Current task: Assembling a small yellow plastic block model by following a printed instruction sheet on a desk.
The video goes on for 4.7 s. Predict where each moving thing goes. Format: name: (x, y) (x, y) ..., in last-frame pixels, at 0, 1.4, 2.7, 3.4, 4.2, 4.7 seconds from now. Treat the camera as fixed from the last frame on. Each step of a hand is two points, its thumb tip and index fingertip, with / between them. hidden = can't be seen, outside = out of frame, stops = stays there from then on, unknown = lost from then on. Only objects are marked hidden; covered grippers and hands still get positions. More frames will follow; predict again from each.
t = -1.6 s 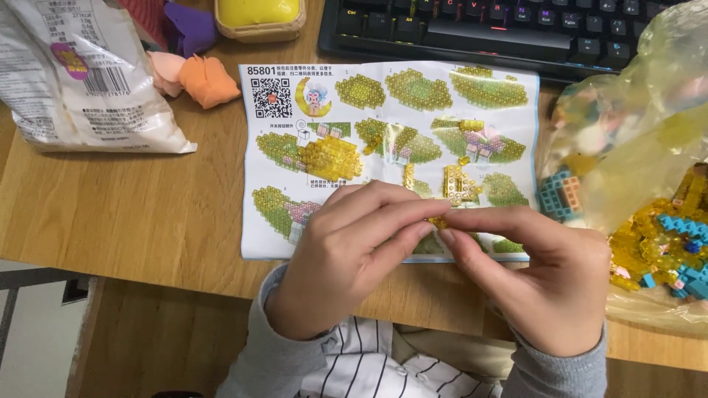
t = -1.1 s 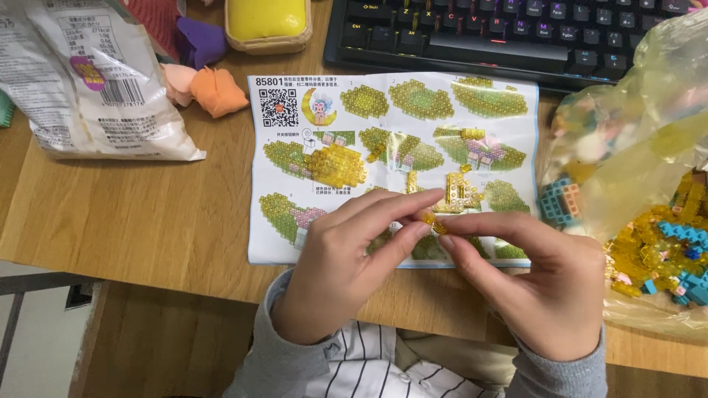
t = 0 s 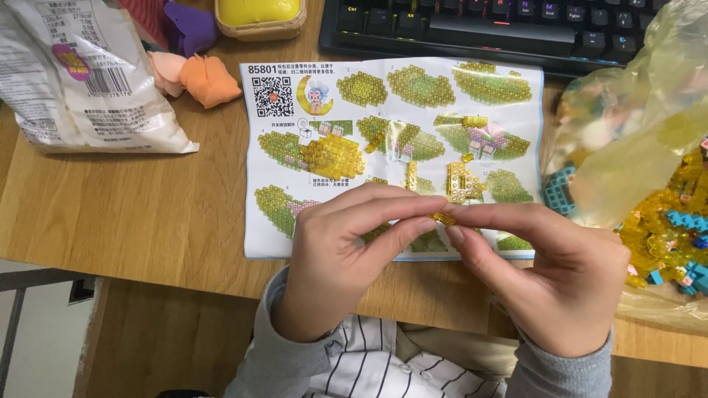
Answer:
small translucent yellow brick: (444, 219) (429, 207) (423, 207) (441, 212) (429, 149) (422, 151)
left hand: (430, 223)/(444, 204) (422, 214)/(412, 187) (425, 217)/(405, 178) (436, 225)/(419, 178) (409, 202)/(415, 181) (400, 191)/(412, 185)
right hand: (457, 229)/(461, 215) (438, 208)/(446, 211) (431, 220)/(437, 210) (454, 223)/(452, 208) (439, 159)/(433, 139) (434, 162)/(426, 144)

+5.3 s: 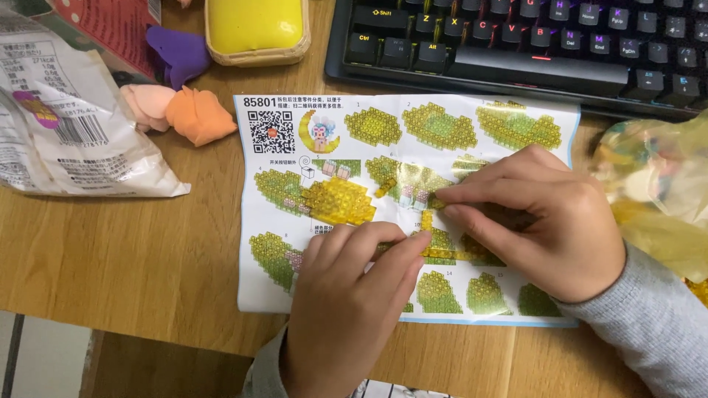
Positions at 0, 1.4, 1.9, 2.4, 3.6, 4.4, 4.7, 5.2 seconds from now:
small translucent yellow brick: (435, 202) (435, 209) (434, 210) (434, 211) (446, 219) (448, 218) (451, 223) hidden
partly built yellow block frame: (447, 251) (448, 253) (449, 253) (449, 253) (458, 252) (461, 258) (460, 256) (446, 258)
left hand: (417, 254)/(425, 236) (412, 250)/(421, 240) (417, 254)/(422, 239) (417, 254)/(422, 238) (425, 255)/(425, 254) (425, 261)/(427, 251) (425, 261)/(428, 255) (430, 263)/(423, 247)
right hand: (453, 214)/(441, 192) (447, 218)/(437, 200) (446, 221)/(437, 201) (451, 223)/(436, 203) (459, 225)/(454, 213) (467, 221)/(451, 206) (463, 231)/(456, 211) (448, 255)/(446, 235)

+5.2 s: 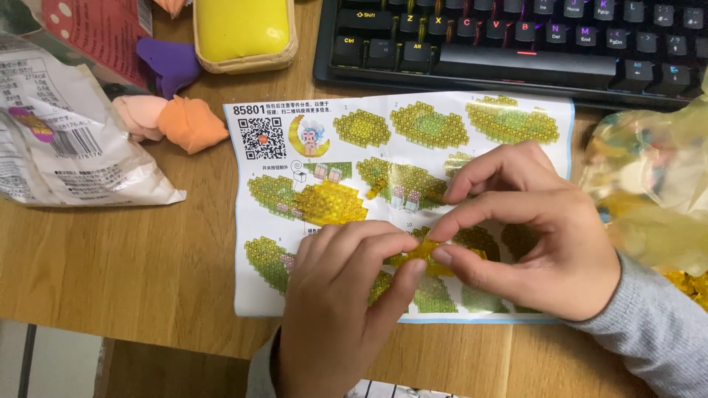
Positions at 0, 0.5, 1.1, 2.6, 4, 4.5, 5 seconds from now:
short translucent yellow brick: hidden hidden hidden (443, 191) (441, 192) (446, 200) (439, 208)
left hand: (418, 262)/(411, 245) (415, 266)/(411, 251) (414, 267)/(411, 255) (402, 256)/(404, 245) (402, 254)/(405, 218) (404, 256)/(409, 223) (415, 275)/(403, 223)
right hand: (438, 253)/(435, 233) (428, 272)/(429, 240) (429, 272)/(429, 244) (467, 207)/(443, 181) (448, 206)/(452, 187) (451, 213)/(443, 186) (444, 220)/(434, 197)

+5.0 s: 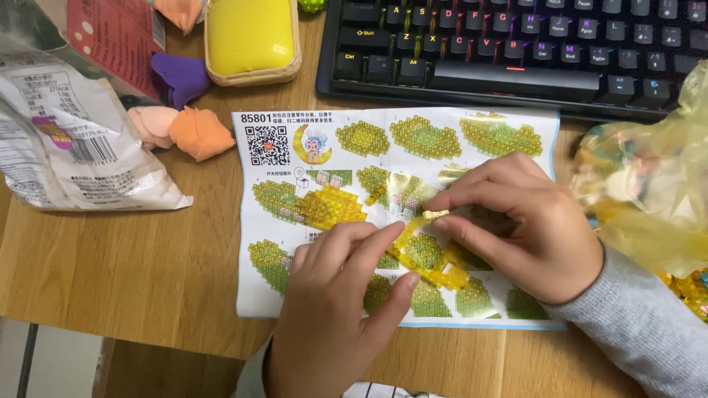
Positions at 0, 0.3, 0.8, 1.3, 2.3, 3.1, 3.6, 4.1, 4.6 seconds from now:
partly built yellow block frame: (429, 266) (430, 268) (430, 268) (430, 268) (430, 268) (430, 268) (430, 268) (424, 253) (414, 237)
left hand: (413, 278)/(401, 228) (370, 212)/(382, 177) (374, 146)/(388, 142) (371, 160)/(397, 138) (373, 146)/(403, 132) (369, 149)/(406, 128) (391, 148)/(411, 113) (396, 236)/(366, 232) (403, 236)/(365, 233)
right hand: (440, 226)/(431, 204) (444, 224)/(432, 199) (443, 220)/(442, 208) (445, 219)/(446, 211) (444, 223)/(443, 212) (444, 224)/(441, 212) (442, 224)/(440, 212) (456, 252)/(426, 223) (436, 259)/(408, 228)

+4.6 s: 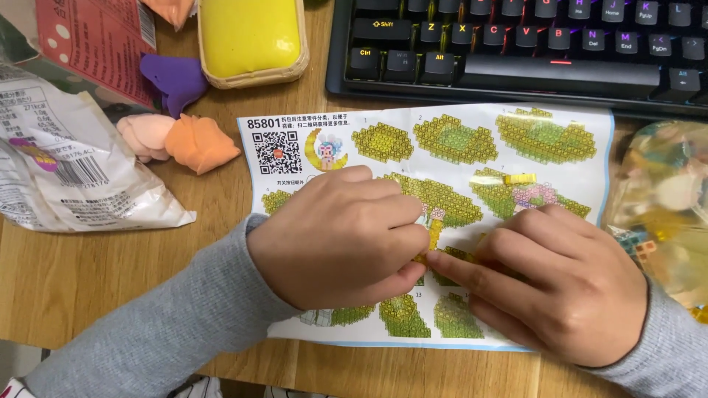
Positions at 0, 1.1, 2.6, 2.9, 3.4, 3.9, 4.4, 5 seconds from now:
partly built yellow block frame: (436, 252) (434, 255) (454, 267) (466, 273) stops
short translucent yellow brick: hidden hidden (484, 231) (492, 239) (491, 244) (496, 252) (496, 247) (488, 259)
left hand: (424, 253)/(383, 252) (424, 249)/(378, 254) (449, 272)/(414, 256) (473, 243)/(466, 234) (472, 248)/(466, 236) (476, 252)/(475, 242) (470, 251)/(477, 234) (471, 253)/(468, 248)
right hand: (464, 282)/(432, 248) (468, 274)/(444, 233) (489, 241)/(525, 197) (494, 251)/(544, 208) (482, 253)/(491, 238) (488, 259)/(498, 246) (490, 263)/(511, 247) (486, 271)/(504, 256)

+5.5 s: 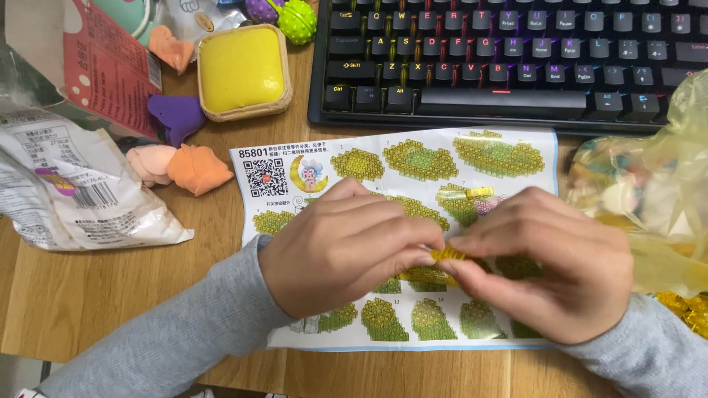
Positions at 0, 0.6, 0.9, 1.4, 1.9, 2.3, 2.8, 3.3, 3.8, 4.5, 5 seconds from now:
short translucent yellow brick: (450, 254) (460, 252) (464, 257) (472, 213) (476, 252) (483, 258) (490, 257) (482, 267) (486, 275) (480, 266) (483, 249)
thin translucent yellow plate: hidden (446, 256) (450, 260) (440, 242) (435, 205) (455, 197) stops
left hand: (432, 254)/(432, 244) (441, 256)/(436, 243) (447, 262)/(446, 258) (442, 249)/(428, 234) (435, 210)/(428, 196) (432, 204)/(436, 194) (450, 273)/(504, 298) (475, 285)/(540, 294) (478, 293)/(528, 310) (425, 301)/(406, 261) (400, 287)/(397, 232)
right hand: (443, 268)/(461, 251) (450, 250)/(458, 246) (452, 251)/(461, 247) (479, 222)/(477, 205) (496, 257)/(470, 242) (507, 260)/(475, 253) (511, 248)/(478, 261) (502, 258)/(470, 269) (506, 263)/(466, 284) (501, 261)/(467, 262) (506, 245)/(461, 252)

